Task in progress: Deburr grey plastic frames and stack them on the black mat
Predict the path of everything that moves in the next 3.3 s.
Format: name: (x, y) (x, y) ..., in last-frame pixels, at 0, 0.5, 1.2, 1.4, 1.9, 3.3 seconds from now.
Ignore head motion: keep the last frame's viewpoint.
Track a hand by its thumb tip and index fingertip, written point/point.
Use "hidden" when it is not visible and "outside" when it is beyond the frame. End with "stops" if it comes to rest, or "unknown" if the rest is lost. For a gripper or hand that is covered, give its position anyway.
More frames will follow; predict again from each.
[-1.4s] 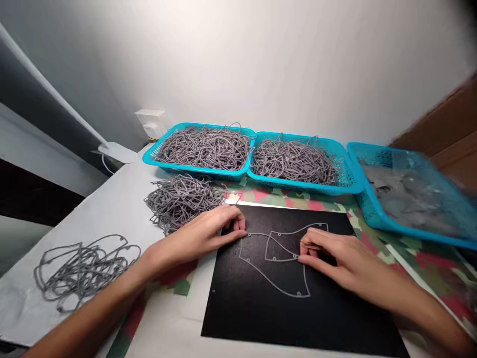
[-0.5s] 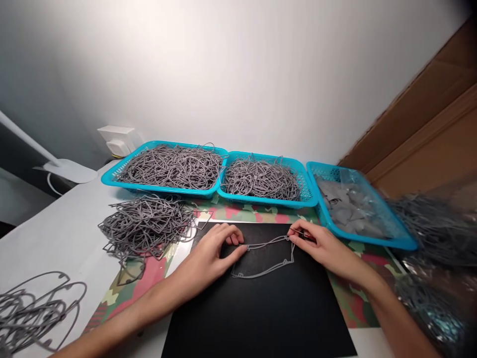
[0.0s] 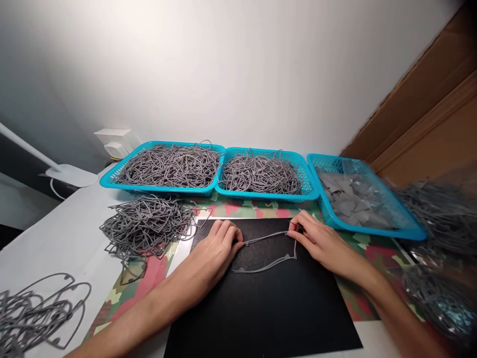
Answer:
grey plastic frame: (265, 253) (260, 240) (253, 234) stops
grey plastic frame: (265, 251) (260, 239) (253, 233) stops
left hand: (240, 242)/(240, 247) (229, 225)/(232, 229) (223, 228)/(228, 227) (223, 230)/(228, 227) (199, 213)/(204, 212) (109, 168)/(113, 175)
right hand: (289, 228)/(293, 237) (283, 225)/(284, 227) (280, 223)/(283, 231) (282, 221)/(284, 227) (282, 220)/(282, 223) (280, 220)/(281, 224)

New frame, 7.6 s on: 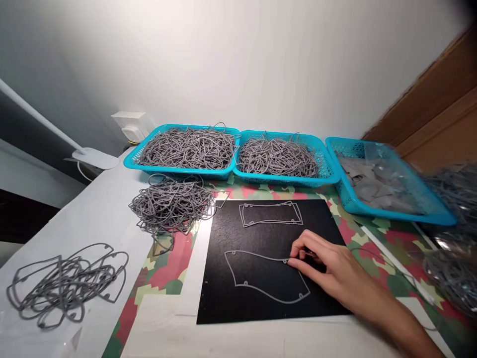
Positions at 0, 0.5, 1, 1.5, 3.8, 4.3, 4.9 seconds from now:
grey plastic frame: (388, 278) (388, 278) (388, 278) (388, 278) (376, 280) (324, 285) (291, 272)
right hand: (290, 259)/(296, 264) (292, 259)/(298, 263) (303, 249)/(299, 260) (321, 235)/(315, 245) (381, 300)/(386, 291) (336, 286)/(323, 284) (287, 240)/(282, 243)

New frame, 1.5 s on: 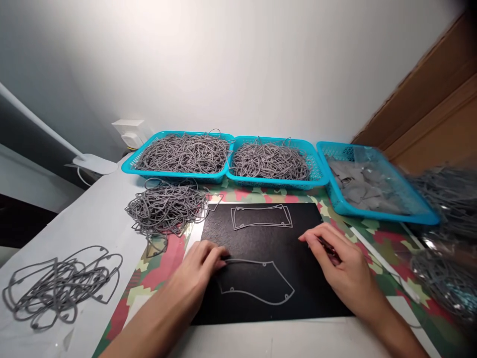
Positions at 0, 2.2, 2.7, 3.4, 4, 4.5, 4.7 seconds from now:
grey plastic frame: (388, 283) (363, 279) (307, 282) (276, 270) (269, 266) (271, 262) (270, 267)
right hand: (308, 235)/(304, 245) (368, 298)/(374, 290) (321, 284)/(307, 282) (274, 240)/(270, 243) (298, 287)/(291, 298) (302, 229)/(302, 239) (300, 233)/(304, 245)

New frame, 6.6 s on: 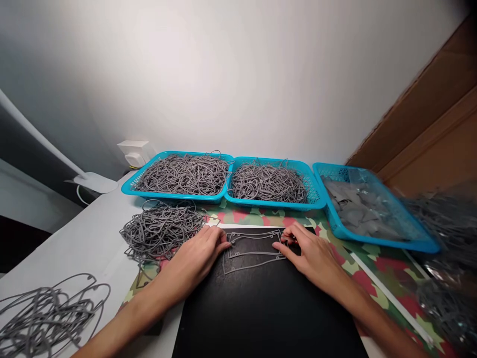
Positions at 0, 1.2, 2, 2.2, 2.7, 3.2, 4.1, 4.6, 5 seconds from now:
grey plastic frame: hidden hidden hidden hidden (151, 230) (197, 226) (216, 252) (247, 287) (252, 275)
grey plastic frame: hidden hidden hidden hidden hidden (198, 263) (250, 317) (278, 319) (307, 320)
left hand: (228, 241)/(221, 250) (172, 230)/(172, 232) (176, 216)/(166, 224) (170, 216)/(165, 224) (154, 197)/(152, 206) (171, 184)/(185, 200) (217, 210)/(210, 226) (261, 254)/(254, 277) (235, 239)/(239, 258)
right hand: (278, 239)/(287, 243) (284, 235)/(290, 242) (284, 236)/(287, 242) (285, 236)/(287, 243) (285, 237)/(287, 243) (288, 235)/(289, 241) outside unknown

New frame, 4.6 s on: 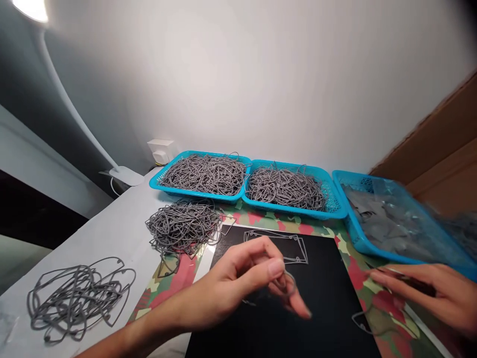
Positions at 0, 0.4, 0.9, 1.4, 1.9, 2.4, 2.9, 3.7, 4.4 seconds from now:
grey plastic frame: (272, 288) (271, 277) (265, 312) (272, 302) (275, 281) (279, 269) (277, 273) (269, 286) (277, 281)
grey plastic frame: (299, 327) (331, 333) (387, 344) stops
left hand: (288, 256)/(279, 279) (258, 239)/(261, 258) (233, 294)/(231, 291) (252, 280)/(245, 286) (255, 266)/(255, 273) (252, 243)/(248, 252) (252, 253)/(248, 262) (237, 270)/(227, 277) (244, 253)/(243, 259)

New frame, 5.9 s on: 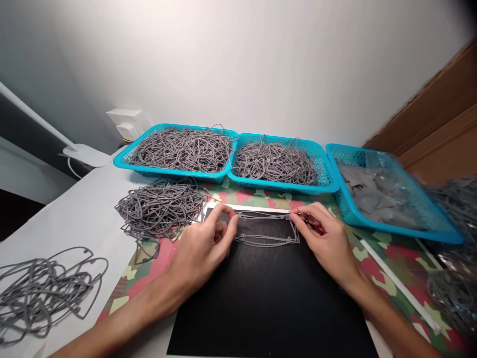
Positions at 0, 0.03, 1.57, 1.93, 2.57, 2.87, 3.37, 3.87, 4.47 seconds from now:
grey plastic frame: hidden hidden hidden (267, 327) (271, 320) (269, 314) (260, 275) (261, 249) (262, 241)
left hand: (234, 221)/(233, 224) (235, 222)/(233, 225) (244, 255)/(241, 266) (247, 276)/(244, 287) (255, 274)/(260, 271) (252, 268)/(254, 266) (243, 255)/(245, 259) (234, 234)/(239, 238) (236, 229)/(231, 237)

